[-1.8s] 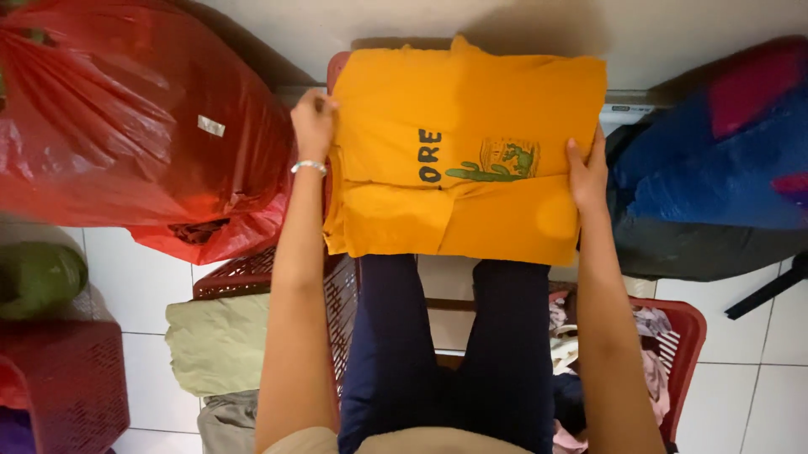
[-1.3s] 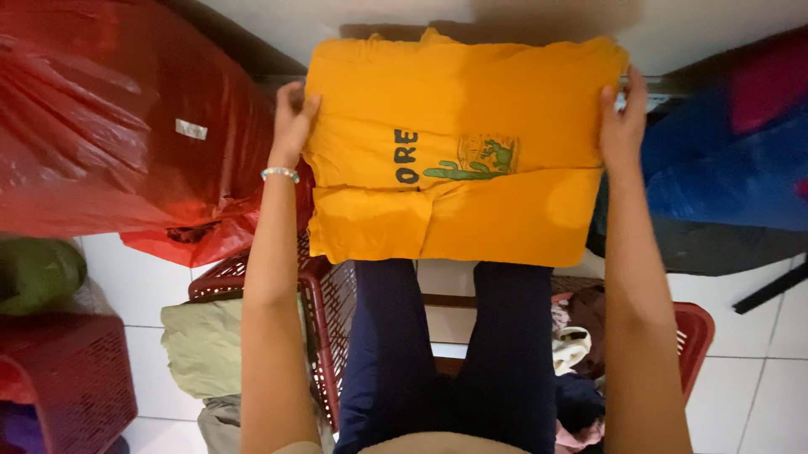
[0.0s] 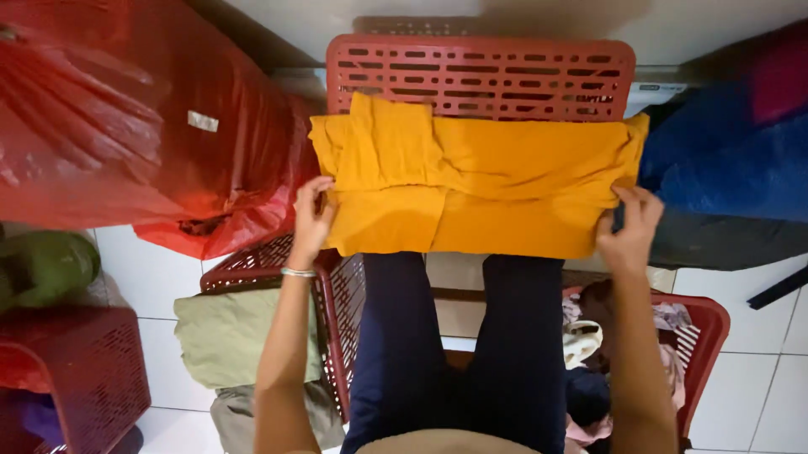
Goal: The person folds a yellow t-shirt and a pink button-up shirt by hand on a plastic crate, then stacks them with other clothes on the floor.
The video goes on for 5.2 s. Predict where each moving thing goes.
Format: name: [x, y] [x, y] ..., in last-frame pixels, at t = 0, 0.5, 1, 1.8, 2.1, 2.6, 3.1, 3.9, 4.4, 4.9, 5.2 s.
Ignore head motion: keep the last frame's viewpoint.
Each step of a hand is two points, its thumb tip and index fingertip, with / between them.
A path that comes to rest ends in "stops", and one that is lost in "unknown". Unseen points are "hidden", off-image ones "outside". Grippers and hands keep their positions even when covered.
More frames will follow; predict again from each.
yellow t-shirt: [473, 185] [475, 196] [469, 194] [463, 195] [465, 188] [458, 183] [458, 189] [536, 211] [451, 204] [423, 192] [425, 197]
left hand: [333, 189]/[327, 180] [357, 174]/[346, 164] [354, 199]/[345, 182] [358, 194]/[356, 184] [356, 190]/[355, 180] [361, 185]/[359, 175] [362, 185]/[354, 170] [466, 230]/[462, 189] [340, 192]/[386, 176] [352, 184]/[335, 161] [382, 188]/[367, 161]
right hand: [612, 213]/[619, 191] [443, 188]/[456, 161] [433, 187]/[437, 162] [607, 175]/[594, 168] [655, 197]/[644, 192] [596, 171]/[596, 160] [583, 177]/[578, 175] [756, 232]/[757, 194] [422, 247]/[439, 200] [460, 194]/[478, 163] [461, 193]/[476, 163]

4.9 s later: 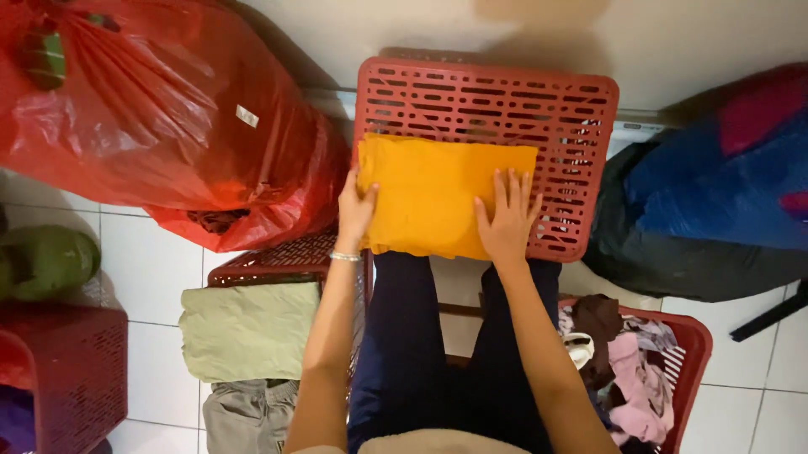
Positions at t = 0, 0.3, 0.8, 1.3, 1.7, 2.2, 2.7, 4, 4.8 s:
yellow t-shirt: [444, 198] [446, 202] [448, 197] [409, 204] [324, 330] [255, 320] [276, 302] [282, 313] [253, 286]
left hand: [377, 186]/[362, 164] [406, 190]/[396, 164] [378, 167]/[354, 143] [416, 255]/[429, 227] [272, 337]/[307, 305] [195, 380]/[218, 349] [223, 353]/[218, 347] [252, 329]/[227, 321] [323, 220]/[299, 196]
right hand: [480, 201]/[499, 173] [479, 201]/[495, 174] [499, 200]/[531, 184] [430, 266]/[434, 241] outside/[309, 444] [308, 374]/[280, 381] [325, 300]/[328, 289] [324, 371]/[290, 345] [345, 224]/[343, 192]

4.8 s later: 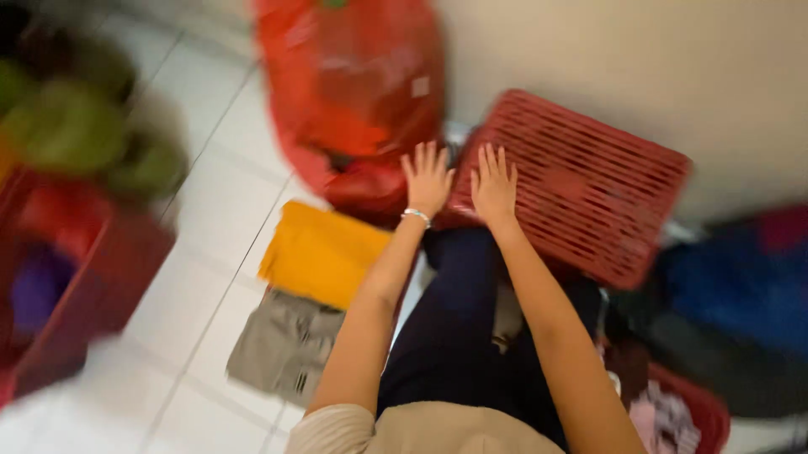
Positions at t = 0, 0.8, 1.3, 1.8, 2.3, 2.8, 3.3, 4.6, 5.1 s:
pink button-up shirt: [654, 426] [654, 426] [654, 426] outside outside [692, 428] outside outside [635, 293]
left hand: [451, 171]/[443, 148] [686, 443]/[727, 435] [587, 419]/[601, 406] [590, 414]/[601, 405] [647, 449]/[657, 429] [703, 373]/[716, 374] [780, 220]/[799, 183] [641, 8]/outside [635, 338]/[641, 286]
right hand: [473, 174]/[482, 149] outside outside outside outside/[666, 451] [664, 445]/[660, 431] outside outside outside

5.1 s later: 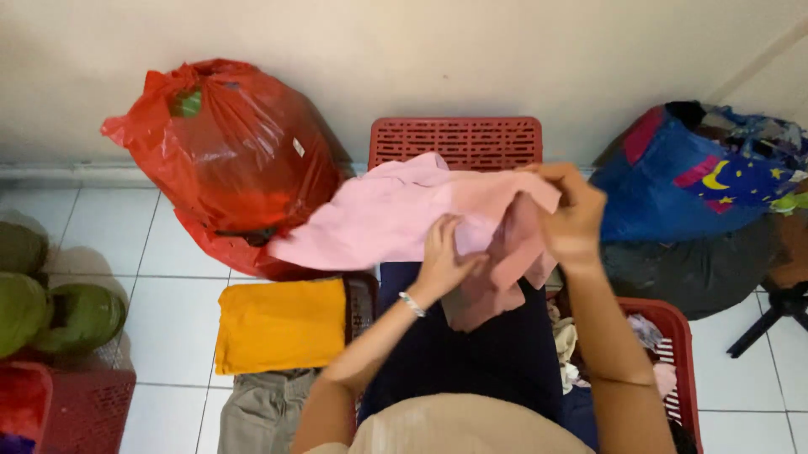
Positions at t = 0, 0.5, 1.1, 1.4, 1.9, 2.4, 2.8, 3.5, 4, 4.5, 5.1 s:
pink button-up shirt: [429, 221] [464, 225] [492, 219] [471, 226] [458, 214] [471, 233] [616, 245] [542, 163] [458, 176] [461, 174] [446, 148]
left hand: [480, 259]/[459, 216] [419, 242]/[423, 232] [361, 221]/[382, 183] [344, 193]/[354, 197] [356, 201]/[356, 174] [366, 226]/[370, 211] [679, 306]/[689, 288] [448, 157]/[458, 156] [368, 227]/[356, 212] [376, 223]/[382, 212] [363, 177]/[339, 178]
right hand: [534, 182]/[539, 171] [582, 177]/[582, 177] [590, 178]/[600, 147] [592, 197]/[608, 163] [571, 210]/[571, 188] [610, 219]/[614, 204] [696, 180]/[707, 161] [493, 101]/[499, 85] [502, 223]/[508, 207] [508, 283]/[500, 270] [539, 171]/[539, 176]

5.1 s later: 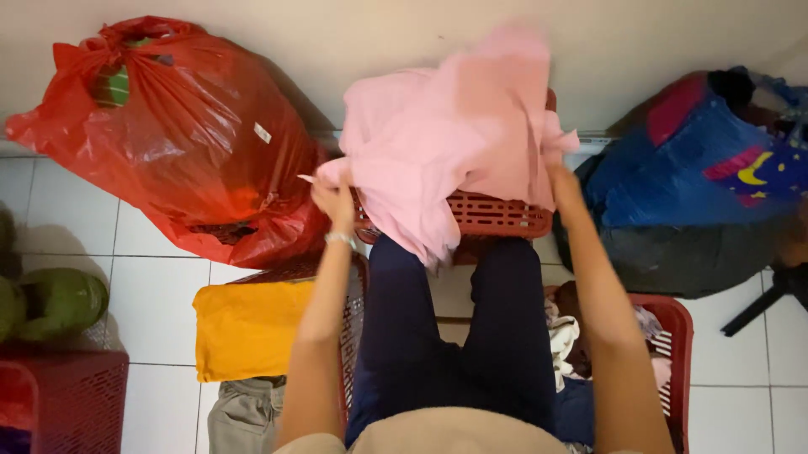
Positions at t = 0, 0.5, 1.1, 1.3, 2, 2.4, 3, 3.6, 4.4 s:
pink button-up shirt: [442, 139] [442, 148] [450, 162] [453, 169] [447, 168] [448, 174] [451, 185] [455, 185] [441, 171]
left hand: [346, 172]/[319, 171] [399, 232]/[381, 231] [319, 224]/[324, 218] [364, 255]/[362, 247] [332, 243]/[344, 237] [337, 312]/[344, 309] [346, 335]/[352, 328] [348, 227]/[348, 232] [401, 184]/[388, 162]
right hand: [549, 167]/[549, 170] [537, 165]/[546, 164] [590, 223]/[588, 223] [564, 254]/[559, 255] [567, 241]/[560, 243] [569, 252]/[563, 255] [578, 262]/[575, 264] [584, 213]/[589, 222] [501, 87]/[508, 80]

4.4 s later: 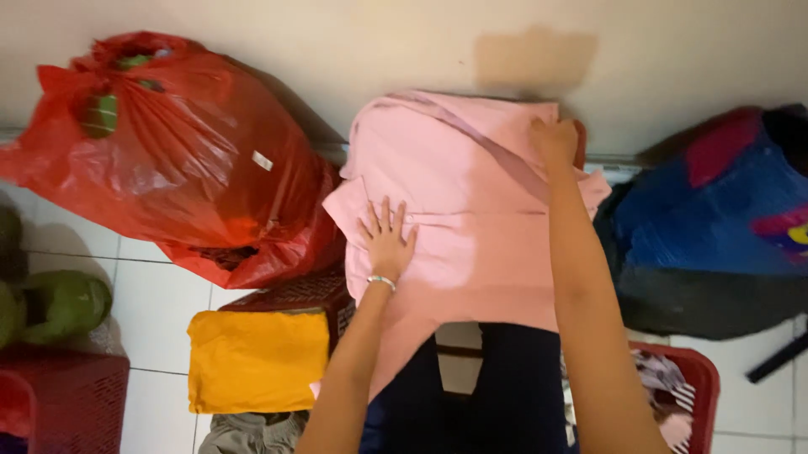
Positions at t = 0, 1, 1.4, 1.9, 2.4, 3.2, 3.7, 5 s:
pink button-up shirt: [461, 214] [471, 231] [475, 225] [478, 235] [482, 230] [475, 235] [475, 235] [472, 212]
left hand: [415, 228]/[402, 202] [401, 191]/[392, 164] [389, 151]/[388, 130] [403, 176]/[404, 163] [431, 148]/[445, 156] [360, 229]/[371, 223] [394, 137]/[387, 126] [367, 123]/[359, 109]
right hand: [538, 122]/[547, 114] [516, 276]/[522, 266] [645, 213]/[633, 219] [612, 225]/[660, 197] [670, 215]/[674, 192] [610, 262]/[628, 251] [593, 173]/[608, 174] [610, 97]/[625, 84]

